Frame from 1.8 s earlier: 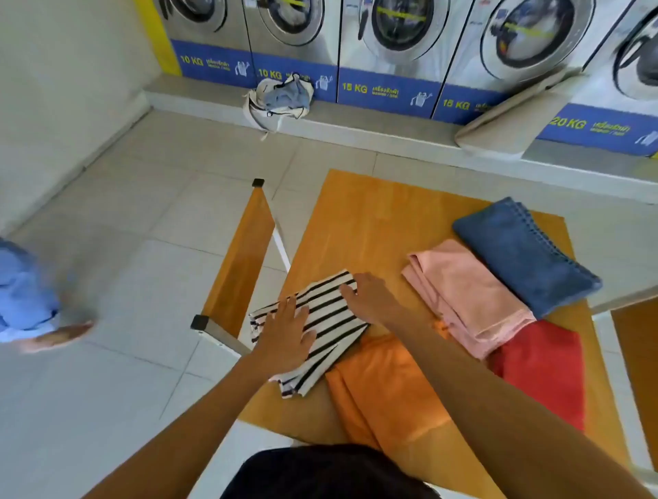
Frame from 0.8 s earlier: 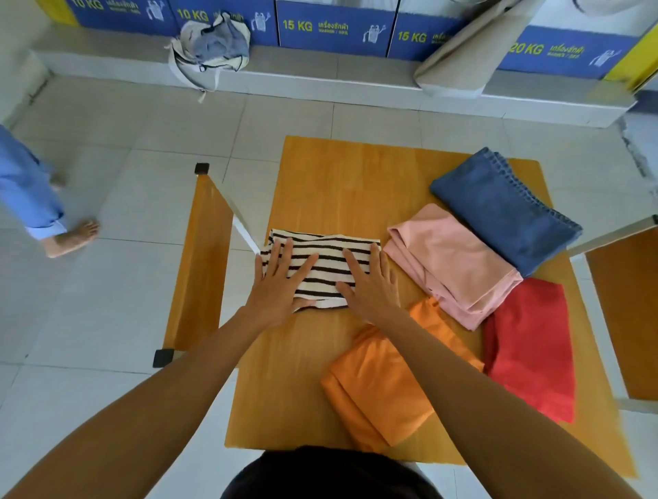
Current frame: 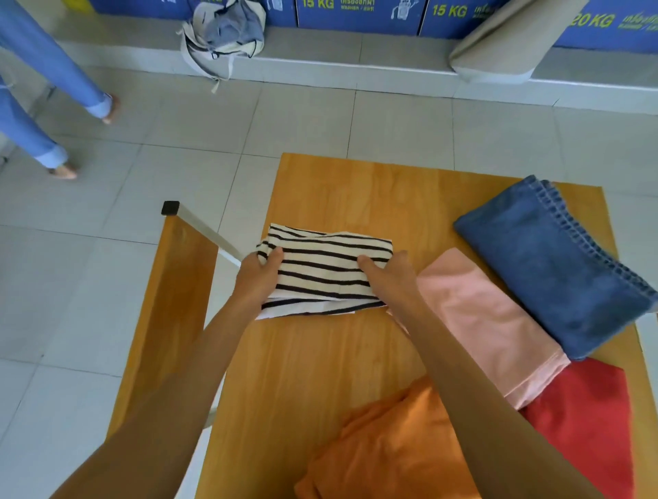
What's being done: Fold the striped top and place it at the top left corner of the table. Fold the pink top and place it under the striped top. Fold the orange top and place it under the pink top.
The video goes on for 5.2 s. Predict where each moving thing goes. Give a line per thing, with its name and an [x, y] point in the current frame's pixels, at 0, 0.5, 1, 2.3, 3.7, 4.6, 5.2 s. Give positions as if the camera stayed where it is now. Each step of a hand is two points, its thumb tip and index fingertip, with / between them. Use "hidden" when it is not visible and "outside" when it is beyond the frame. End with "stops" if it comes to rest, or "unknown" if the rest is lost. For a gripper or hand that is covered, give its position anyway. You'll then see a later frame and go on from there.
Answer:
black and white striped top: [324, 272] [342, 184] stops
pink top: [485, 325] [485, 325] [485, 325] [371, 286] [336, 265] stops
orange top: [391, 450] [391, 450] [391, 450] [391, 450] [328, 374] [312, 368] [312, 368]
red top: [586, 422] [586, 422] [586, 422] [586, 422] [586, 422] [586, 422] [559, 426]
left hand: [279, 245]/[275, 250] [302, 174]/[290, 173] [301, 198]/[287, 181] [335, 276]/[322, 264] [291, 332]/[303, 316] [389, 405]/[392, 369] [497, 456]/[496, 432]
right hand: [362, 254]/[383, 259] [378, 184]/[397, 179] [392, 202]/[407, 197] [419, 270]/[425, 275] [386, 358]/[392, 371] [431, 401]/[427, 395] [558, 479]/[624, 497]

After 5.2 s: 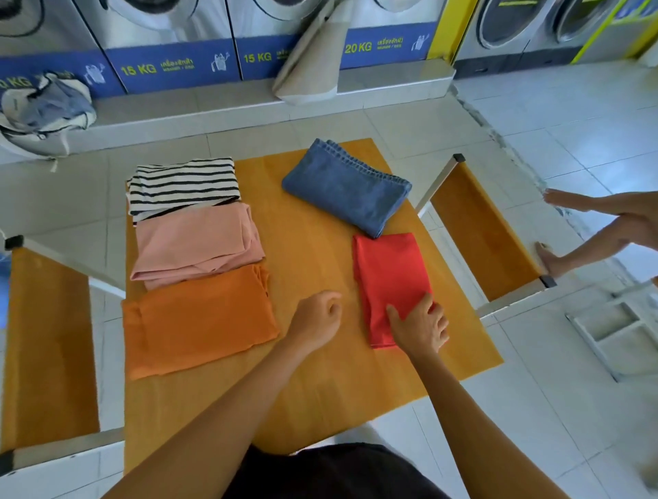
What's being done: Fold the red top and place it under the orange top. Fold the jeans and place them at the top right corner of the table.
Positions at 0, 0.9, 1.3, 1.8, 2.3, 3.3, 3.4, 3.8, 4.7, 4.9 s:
red top: [394, 285] [323, 341] [326, 345] [244, 393] [226, 403] [226, 414] stops
blue jeans: [347, 187] [347, 187] [347, 187] [347, 187] [347, 187] [347, 187] [347, 187] [351, 185] [296, 171] [288, 167]
left hand: [337, 302]/[340, 294] [285, 364]/[257, 356] [302, 349]/[293, 364] [187, 401]/[181, 402] [146, 412]/[119, 412] [260, 321]/[240, 290] [277, 297]/[261, 267] [304, 215]/[298, 205] [276, 180]/[260, 164] [270, 178]/[252, 162]
right hand: [388, 306]/[427, 298] [337, 306]/[360, 282] [341, 320]/[354, 316] [276, 372]/[280, 369] [268, 381]/[280, 382] [297, 318]/[303, 318] [313, 297]/[318, 297] [377, 206]/[398, 212] [321, 165]/[334, 159] [313, 160]/[323, 152]

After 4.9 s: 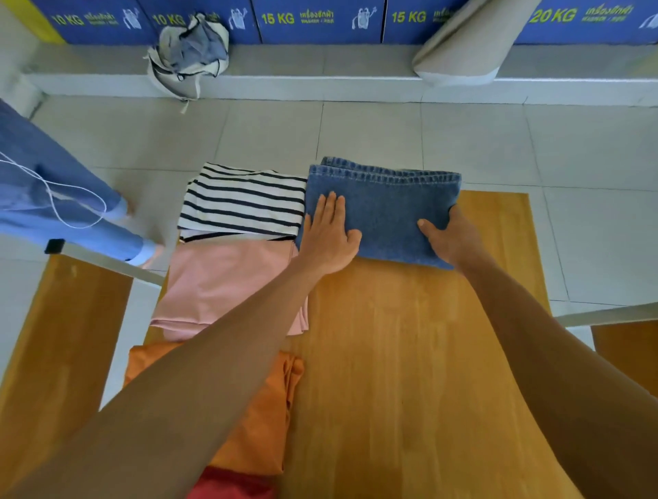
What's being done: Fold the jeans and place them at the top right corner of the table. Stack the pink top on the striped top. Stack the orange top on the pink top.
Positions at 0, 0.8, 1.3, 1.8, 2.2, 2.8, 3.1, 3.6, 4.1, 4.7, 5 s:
pink top: [228, 284] [241, 288] [241, 290] [210, 220] [248, 199] [240, 205] [245, 203] [235, 208] stops
orange top: [252, 417] [252, 417] [252, 417] [252, 417] [252, 417] [252, 417] [252, 417] [252, 417] [244, 395] [262, 370] [266, 371]
left hand: [351, 230]/[337, 198] [179, 297]/[168, 278] [170, 286]/[179, 299] [123, 197]/[138, 187] [186, 204]/[191, 197] [184, 202]/[177, 179] [227, 206]/[222, 180] [206, 247]/[203, 221] [172, 387]/[149, 386] [196, 356]/[186, 354] [167, 359]/[142, 346]
right hand: [420, 220]/[441, 206] [312, 263]/[317, 282] [259, 289]/[294, 292] [239, 209]/[253, 208] [284, 198]/[295, 207] [264, 191]/[285, 167] [249, 203]/[264, 176] [260, 220]/[279, 194] [247, 392]/[288, 399] [277, 391]/[287, 397] [291, 418]/[304, 444]

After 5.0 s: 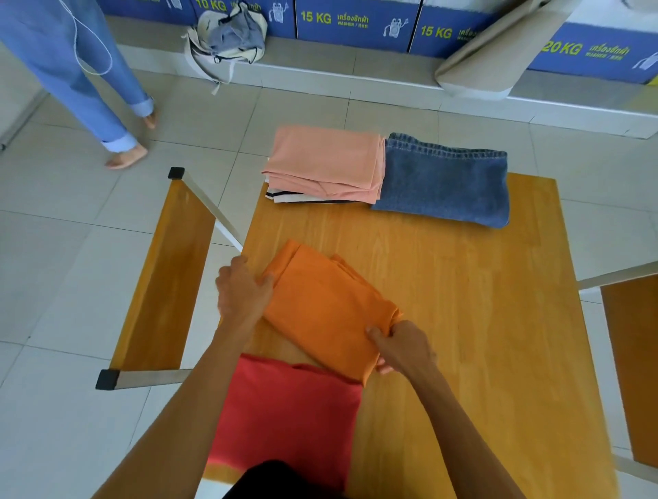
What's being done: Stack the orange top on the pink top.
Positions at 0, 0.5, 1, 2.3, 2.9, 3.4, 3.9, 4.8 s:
orange top: [327, 309] [321, 287] [321, 304] [302, 307] [299, 314] [316, 297] [317, 298] [329, 146]
left hand: [272, 274]/[244, 265] [295, 273]/[285, 268] [282, 313]/[245, 318] [249, 291]/[245, 289] [256, 291]/[248, 295] [261, 294]/[255, 281] [270, 283]/[262, 288] [283, 140]/[279, 133]
right hand: [374, 327]/[382, 349] [328, 300]/[328, 268] [344, 272]/[370, 254] [328, 291]/[334, 295] [320, 315]/[330, 311] [344, 300]/[361, 276] [350, 277]/[349, 290] [360, 142]/[373, 142]

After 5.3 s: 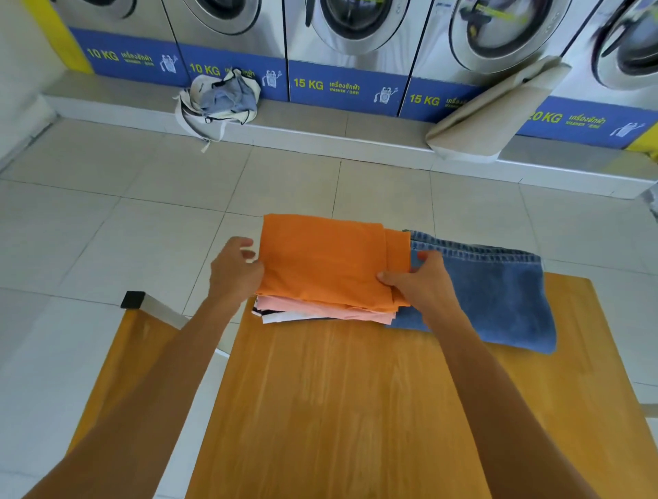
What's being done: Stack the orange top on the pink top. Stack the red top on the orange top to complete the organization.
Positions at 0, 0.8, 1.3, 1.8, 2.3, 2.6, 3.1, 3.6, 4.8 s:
orange top: [331, 262] [333, 266] [330, 270] [342, 303] stops
red top: outside outside outside outside outside outside outside outside [349, 380]
left hand: [258, 259]/[252, 242] [328, 254]/[319, 227] [273, 282]/[271, 264] outside/[236, 477] outside outside outside outside [255, 334]/[266, 335]
right hand: [381, 270]/[415, 253] [341, 253]/[347, 230] [365, 285]/[365, 262] outside/[334, 486] outside outside outside outside [416, 341]/[418, 344]

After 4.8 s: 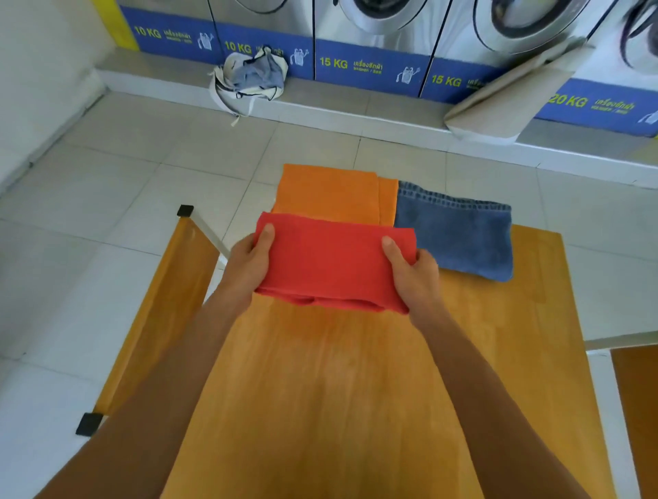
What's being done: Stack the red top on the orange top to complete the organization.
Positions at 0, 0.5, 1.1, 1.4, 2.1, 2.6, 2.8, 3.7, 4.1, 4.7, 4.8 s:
red top: [334, 261] [339, 196] [334, 191] [333, 194] [336, 195] [330, 195] [328, 197] [328, 194] [332, 192] stops
left hand: [271, 223]/[279, 232] [292, 172]/[289, 190] [282, 161]/[280, 164] [346, 196]/[344, 175] [334, 187]/[329, 167] [292, 147]/[283, 174] [294, 146]/[282, 172] [342, 180]/[344, 169] [319, 166]/[314, 151] [269, 162]/[271, 185] [268, 161]/[269, 189]
right hand: [384, 238]/[390, 250] [382, 172]/[386, 187] [382, 161]/[395, 157] [357, 186]/[361, 167] [353, 188]/[363, 172] [352, 189]/[361, 170] [352, 189]/[360, 171] [356, 186]/[360, 170] [349, 168]/[356, 159] [409, 172]/[412, 192] [404, 177]/[407, 211]

